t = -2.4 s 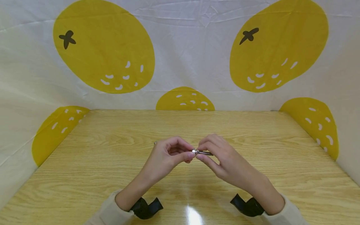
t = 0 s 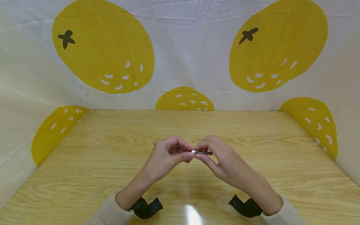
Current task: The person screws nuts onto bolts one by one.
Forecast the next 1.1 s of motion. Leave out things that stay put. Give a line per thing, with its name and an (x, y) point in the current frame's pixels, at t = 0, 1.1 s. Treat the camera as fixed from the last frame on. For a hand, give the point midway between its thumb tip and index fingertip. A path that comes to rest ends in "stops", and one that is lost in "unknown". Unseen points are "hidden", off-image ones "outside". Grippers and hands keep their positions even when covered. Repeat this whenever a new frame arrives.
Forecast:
long metal bolt: (202, 153) (149, 137)
silver hex nut: (196, 152) (146, 137)
left hand: (193, 154) (144, 137)
right hand: (195, 157) (200, 146)

